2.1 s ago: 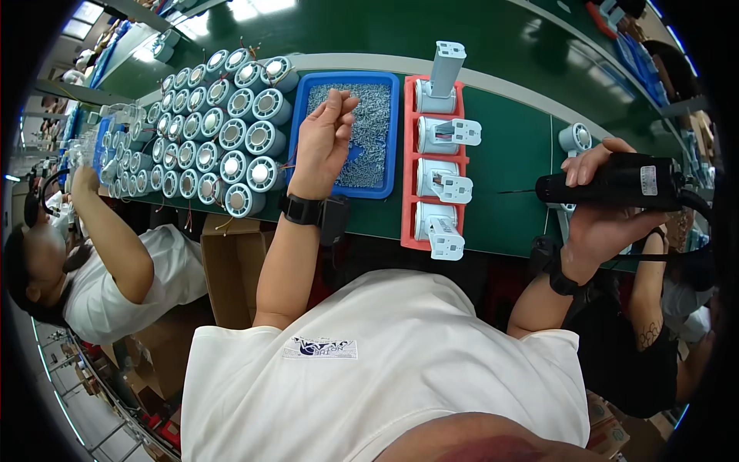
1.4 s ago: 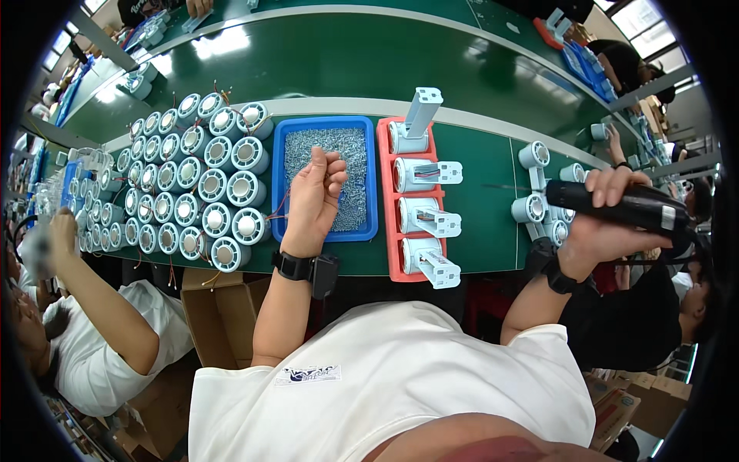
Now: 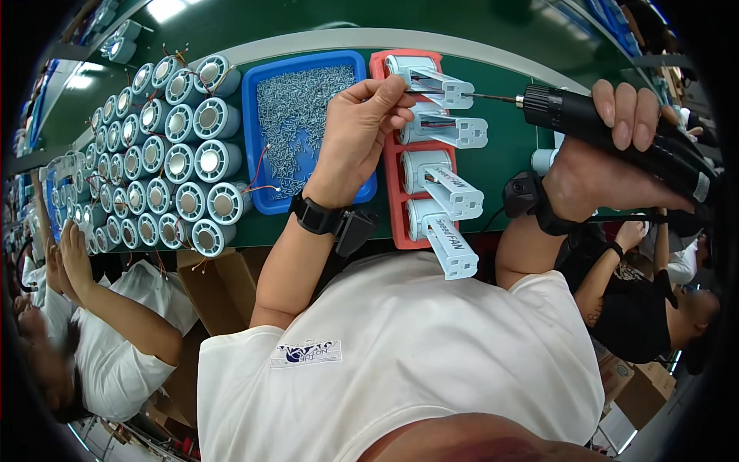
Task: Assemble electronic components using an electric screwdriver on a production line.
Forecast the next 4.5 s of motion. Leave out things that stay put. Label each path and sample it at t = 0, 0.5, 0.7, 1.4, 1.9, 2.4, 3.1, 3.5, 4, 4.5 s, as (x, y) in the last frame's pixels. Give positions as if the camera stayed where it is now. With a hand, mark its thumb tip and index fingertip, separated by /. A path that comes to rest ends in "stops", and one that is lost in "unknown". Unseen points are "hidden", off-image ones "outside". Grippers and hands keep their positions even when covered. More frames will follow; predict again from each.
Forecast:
black electric screwdriver: (618, 133) (621, 129) (619, 136) (618, 133) (629, 132) (623, 123) (608, 109) (632, 134) stops
left hand: (394, 80)/(403, 87) (374, 78)/(403, 90) (330, 95)/(366, 101) (378, 65)/(388, 72) (393, 71)/(403, 77) (341, 89)/(365, 85) (366, 83)/(379, 86) (367, 72)/(387, 79) (356, 72)/(379, 77) (353, 79)/(376, 79)
right hand: (695, 230)/(671, 132) (700, 233)/(683, 137) (697, 277)/(686, 149) (675, 256)/(657, 128) (693, 224)/(678, 132) (693, 245)/(684, 118) (688, 261)/(638, 91) (703, 236)/(691, 148) (703, 224)/(683, 140) (703, 220)/(683, 137)

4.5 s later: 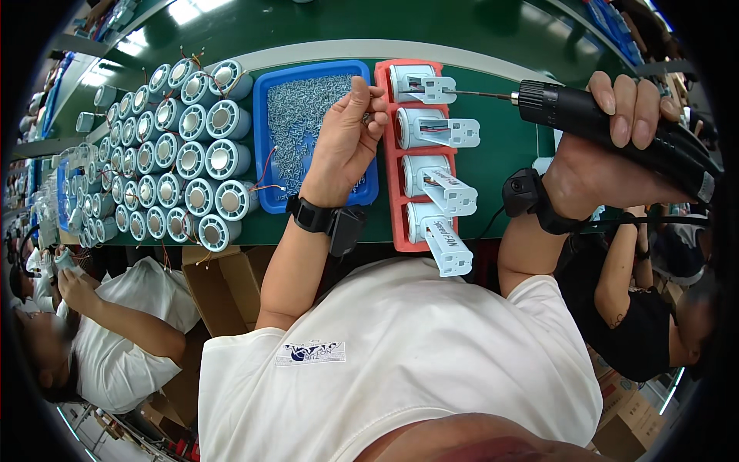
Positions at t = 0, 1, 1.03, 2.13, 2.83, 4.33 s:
black electric screwdriver: (618, 125) (611, 123) (611, 123) (608, 120) (579, 115) (676, 233)
left hand: (358, 87)/(380, 88) (377, 80)/(400, 91) (376, 80)/(400, 91) (363, 106)/(379, 106) (370, 105)/(386, 107) (407, 125)/(416, 120)
right hand: (700, 210)/(670, 123) (699, 211)/(668, 121) (699, 211)/(668, 121) (698, 248)/(670, 116) (675, 237)/(615, 114) unknown

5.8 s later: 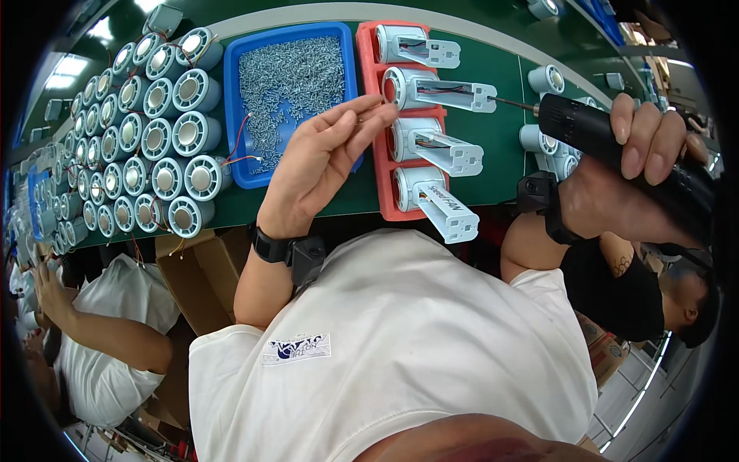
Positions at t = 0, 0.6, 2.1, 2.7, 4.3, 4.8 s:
black electric screwdriver: (629, 146) (614, 148) (624, 136) (611, 117) (610, 159) (654, 269)
left hand: (347, 93)/(376, 96) (336, 102)/(364, 108) (362, 87)/(381, 94) (383, 75)/(391, 77) (329, 121)/(353, 125) (371, 137)/(384, 134)
right hand: (709, 255)/(693, 161) (699, 246)/(670, 154) (700, 245)/(689, 148) (703, 237)/(671, 106) (691, 264)/(658, 144) unknown

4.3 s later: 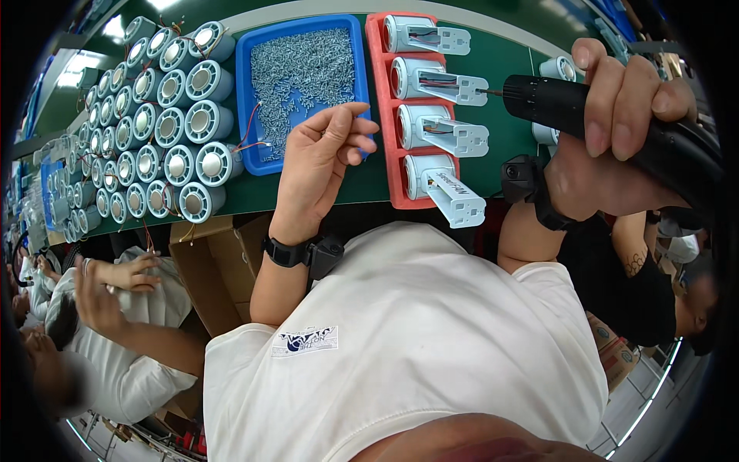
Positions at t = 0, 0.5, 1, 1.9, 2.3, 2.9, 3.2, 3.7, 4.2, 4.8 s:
black electric screwdriver: (612, 121) (669, 255) (662, 253) (631, 208) (626, 196) (626, 201) (632, 203) (625, 197) (612, 167) (631, 209)
light blue fan housing: (441, 132) (441, 132) (441, 132) (454, 136) (456, 134) (458, 131) (448, 132) (454, 133) (447, 127) (447, 134)
left hand: (339, 107)/(363, 112) (380, 123)/(394, 120) (401, 120)/(411, 118) (366, 132)/(392, 134) (352, 129)/(385, 146) (398, 112)/(411, 123) (403, 117)/(412, 120) (371, 125)/(395, 126) (345, 134)/(381, 143) (379, 127)/(403, 134)

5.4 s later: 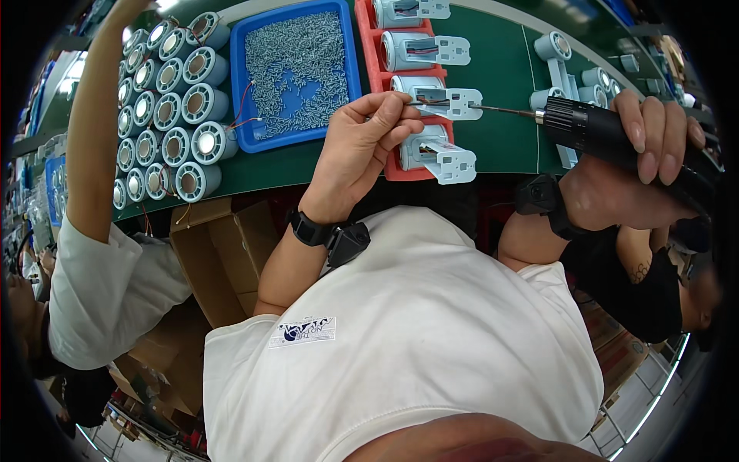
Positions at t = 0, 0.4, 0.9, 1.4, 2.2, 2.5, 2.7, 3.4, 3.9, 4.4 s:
black electric screwdriver: (629, 143) (627, 146) (606, 140) (595, 142) (676, 217) (664, 197) (650, 178) (634, 168) (621, 167) (615, 150)
light blue fan housing: (436, 100) (436, 100) (440, 102) (440, 103) (438, 53) stops
light blue fan housing: (436, 154) (436, 154) (436, 154) (436, 154) (436, 154) (436, 154) (453, 99) (452, 107) stops
left hand: (391, 97)/(409, 99) (380, 100)/(409, 105) (362, 180)/(385, 191) (393, 193)/(403, 203) (390, 112)/(405, 113) (382, 79)/(397, 81) (406, 85)/(419, 88) (353, 105)/(380, 106) (359, 104)/(383, 102) (368, 100)/(395, 104)

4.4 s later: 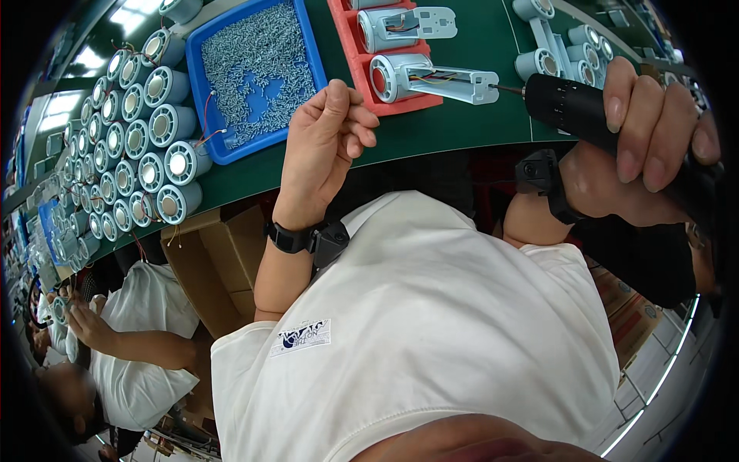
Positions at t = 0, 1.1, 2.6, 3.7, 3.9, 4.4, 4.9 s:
black electric screwdriver: (621, 125) (633, 127) (648, 122) (624, 131) (624, 133) (604, 134) (595, 138)
light blue fan housing: (431, 80) (430, 79) (416, 79) (422, 81) (430, 76) (433, 77) (433, 84)
left hand: (332, 91)/(363, 89) (377, 90)/(398, 88) (363, 73)/(383, 78) (388, 106)/(363, 77) (399, 106)/(372, 64) (403, 99)/(395, 69) (401, 98)/(394, 77)

